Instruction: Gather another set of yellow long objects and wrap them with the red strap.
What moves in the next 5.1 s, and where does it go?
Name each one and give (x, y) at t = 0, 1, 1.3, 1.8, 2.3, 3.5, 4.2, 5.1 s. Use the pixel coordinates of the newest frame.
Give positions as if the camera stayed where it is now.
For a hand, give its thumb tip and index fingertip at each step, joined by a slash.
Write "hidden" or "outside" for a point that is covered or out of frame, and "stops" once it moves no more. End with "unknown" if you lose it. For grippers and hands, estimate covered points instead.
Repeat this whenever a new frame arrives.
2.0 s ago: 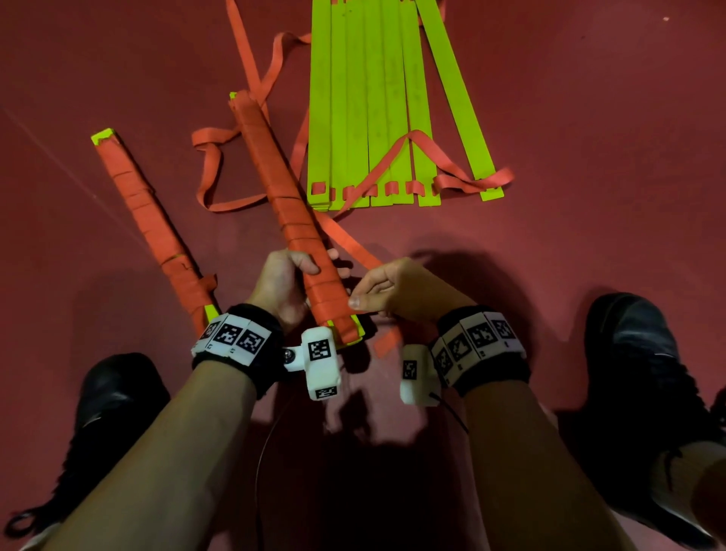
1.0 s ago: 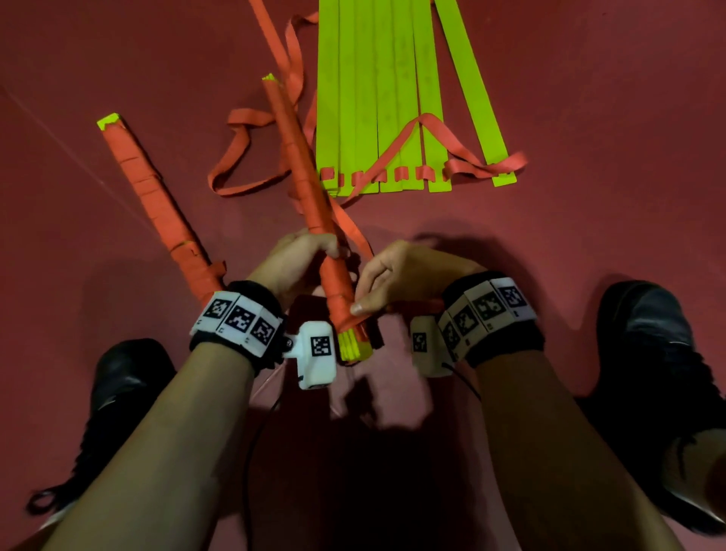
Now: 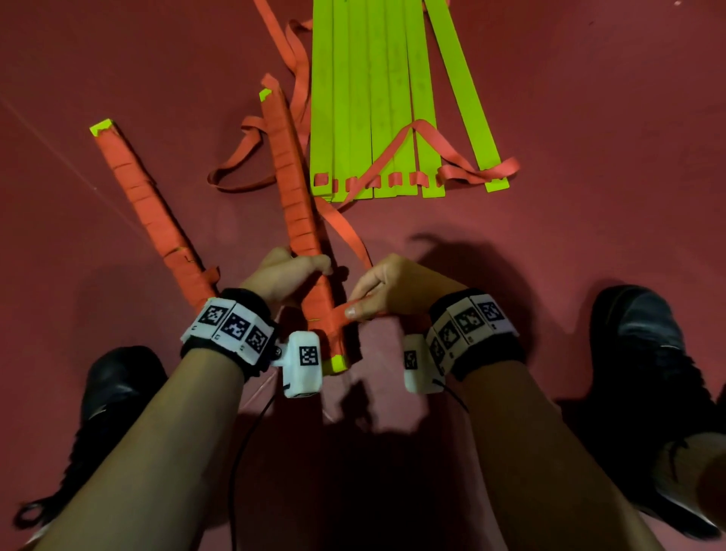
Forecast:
yellow slat bundle wrapped in red strap: (299, 216) (299, 221) (305, 227) (307, 225) (306, 222) (309, 219) (313, 213) (315, 209)
left hand: (329, 267)/(324, 264) (341, 258)/(326, 252) (337, 255)/(341, 261) (338, 260)/(322, 253) (339, 255)/(338, 252) (334, 256)/(352, 259) (336, 258)/(330, 244) (332, 299)/(333, 222)
right hand: (348, 312)/(354, 314) (355, 315)/(356, 314) (358, 324)/(361, 320) (353, 310)/(357, 297) (367, 308)/(371, 305) (344, 306)/(351, 307) (359, 296)/(361, 290) (381, 281)/(363, 271)

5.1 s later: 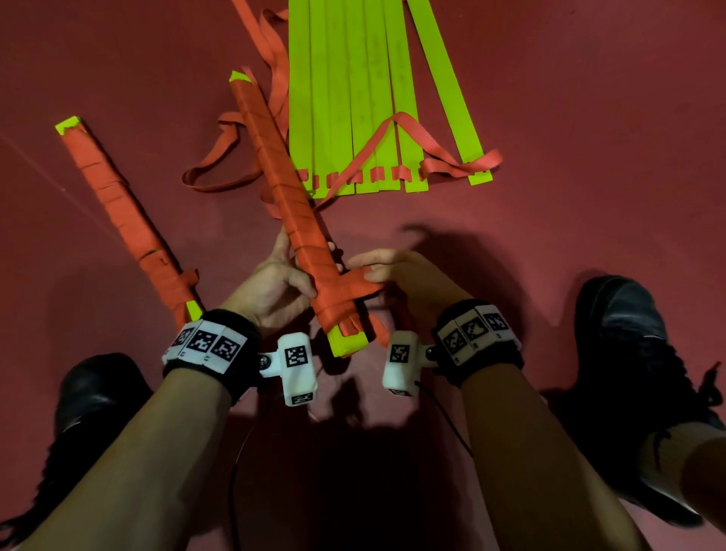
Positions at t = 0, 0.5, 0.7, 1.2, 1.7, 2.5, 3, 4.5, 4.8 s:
yellow slat bundle wrapped in red strap: (294, 207) (290, 208) (290, 209) (296, 216) (303, 218) (303, 217) (305, 216) (297, 220) (305, 223)
left hand: (313, 300)/(314, 219) (318, 266)/(313, 231) (320, 269)/(314, 232) (319, 271)/(320, 236) (322, 273)/(327, 238) (343, 270)/(324, 249) (338, 273)/(332, 259) (320, 249)/(314, 244) (335, 247)/(332, 246)
right hand: (364, 279)/(345, 269) (341, 296)/(342, 289) (342, 293)/(347, 290) (330, 294)/(355, 309) (336, 289)/(363, 298) (339, 303)/(349, 305) (329, 299)/(342, 296) (337, 297)/(345, 286) (336, 299)/(348, 297)

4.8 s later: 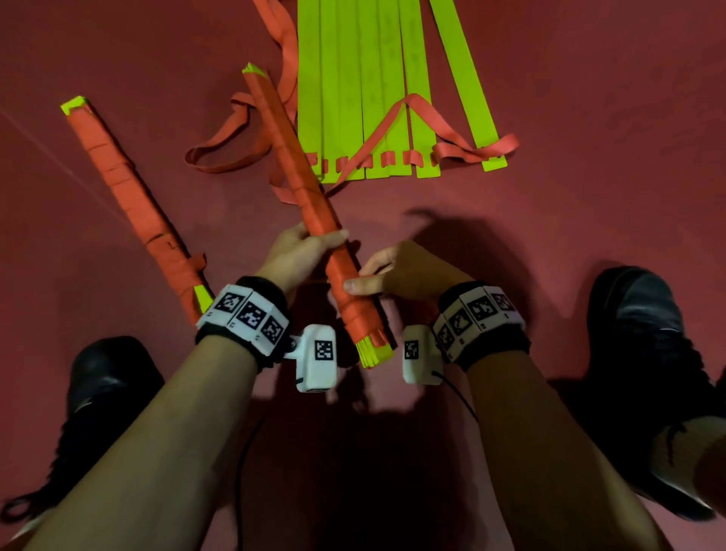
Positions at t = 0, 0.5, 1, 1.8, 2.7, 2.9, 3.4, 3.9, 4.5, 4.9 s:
yellow slat bundle wrapped in red strap: (315, 208) (307, 211) (315, 208) (319, 217) (311, 218) (311, 219) (331, 209) (332, 219) (328, 194) (328, 190)
left hand: (345, 233)/(342, 232) (343, 235)/(332, 227) (347, 239)/(296, 191) (337, 248)/(326, 206) (339, 239)/(290, 201) (335, 242)/(300, 202) (352, 235)/(326, 198) (357, 286)/(350, 238) (354, 244)/(330, 208) (364, 253)/(333, 222)
right hand: (346, 285)/(358, 284) (362, 283)/(370, 286) (360, 270)/(369, 275) (343, 271)/(361, 278) (350, 281)/(355, 269) (354, 286)/(357, 269) (357, 270)/(364, 257) (360, 283)/(371, 268) (358, 273)/(363, 255) (362, 283)/(367, 270)

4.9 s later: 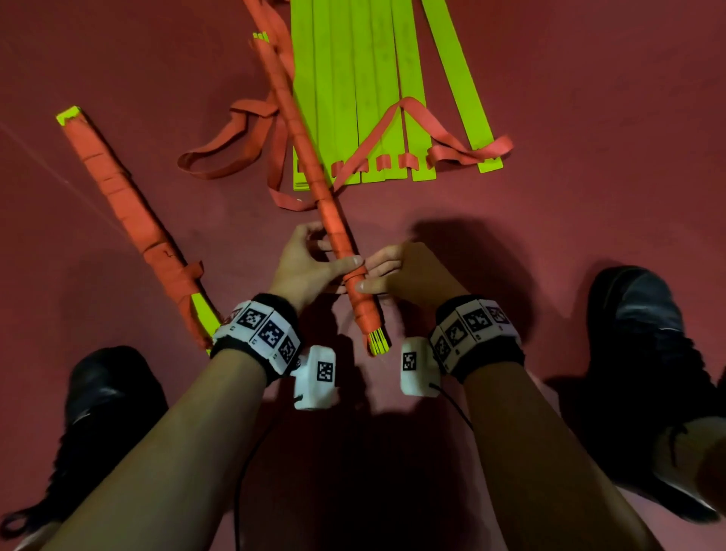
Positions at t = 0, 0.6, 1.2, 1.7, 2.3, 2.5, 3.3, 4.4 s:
yellow slat bundle wrapped in red strap: (322, 195) (342, 195) stops
left hand: (360, 257)/(329, 227) (363, 262)/(348, 260) (365, 274)/(362, 266) (362, 274)/(363, 268) (379, 261)/(340, 233) (377, 259)/(339, 240) (351, 241)/(335, 251) (346, 227)/(358, 243)
right hand: (358, 288)/(363, 274) (370, 293)/(378, 277) (380, 296)/(375, 271) (377, 297)/(390, 298) (383, 286)/(393, 290) (390, 278)/(390, 284) (372, 282)/(390, 280) (378, 243)/(375, 265)

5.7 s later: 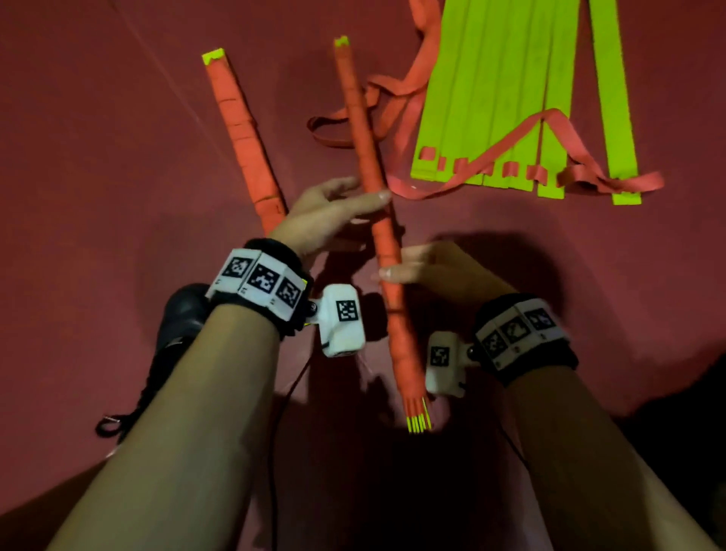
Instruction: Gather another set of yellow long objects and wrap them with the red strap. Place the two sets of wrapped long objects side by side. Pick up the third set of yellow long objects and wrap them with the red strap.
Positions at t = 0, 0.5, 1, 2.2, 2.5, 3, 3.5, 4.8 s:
yellow slat bundle wrapped in red strap: (380, 222) (266, 196) (220, 140) (288, 187) (280, 193) (280, 190) (287, 190) (303, 199)
set of yellow slats threaded on red straps: (510, 74) (510, 74) (510, 74) (510, 74) (510, 74) (510, 74) (510, 74) (526, 51)
left hand: (378, 194)/(361, 185) (300, 191)/(279, 209) (255, 134)/(229, 161) (315, 207)/(282, 197) (319, 211)/(287, 206) (313, 216)/(279, 199) (314, 218)/(289, 204) (454, 151)/(443, 142)
right hand: (382, 275)/(387, 282) (284, 267)/(311, 240) (297, 233)/(296, 221) (323, 252)/(326, 226) (318, 269)/(323, 225) (311, 269)/(316, 262) (315, 282)/(317, 266) (561, 183)/(568, 156)

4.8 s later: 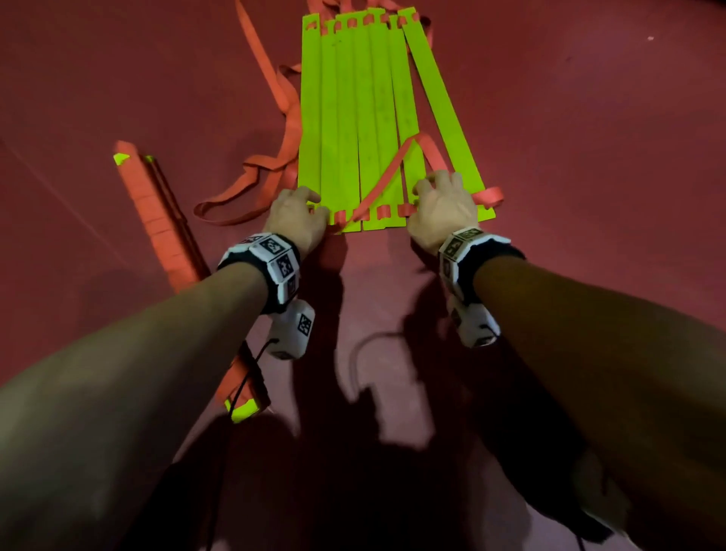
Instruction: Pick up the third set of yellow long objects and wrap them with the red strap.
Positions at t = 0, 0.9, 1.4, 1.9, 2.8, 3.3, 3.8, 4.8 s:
set of yellow slats threaded on red straps: (369, 114) (391, 220) (389, 225) (390, 220) (400, 252) (420, 226) (374, 209) (412, 68)
left hand: (322, 209)/(315, 201) (345, 286)/(317, 286) (362, 269)/(331, 287) (365, 245)/(323, 218) (367, 264)/(382, 234) (380, 293)/(412, 215) outside outside
right hand: (420, 215)/(422, 191) (413, 215)/(431, 226) (479, 323)/(471, 322) (456, 237)/(479, 210) (422, 194)/(426, 204) outside/(438, 48) outside outside

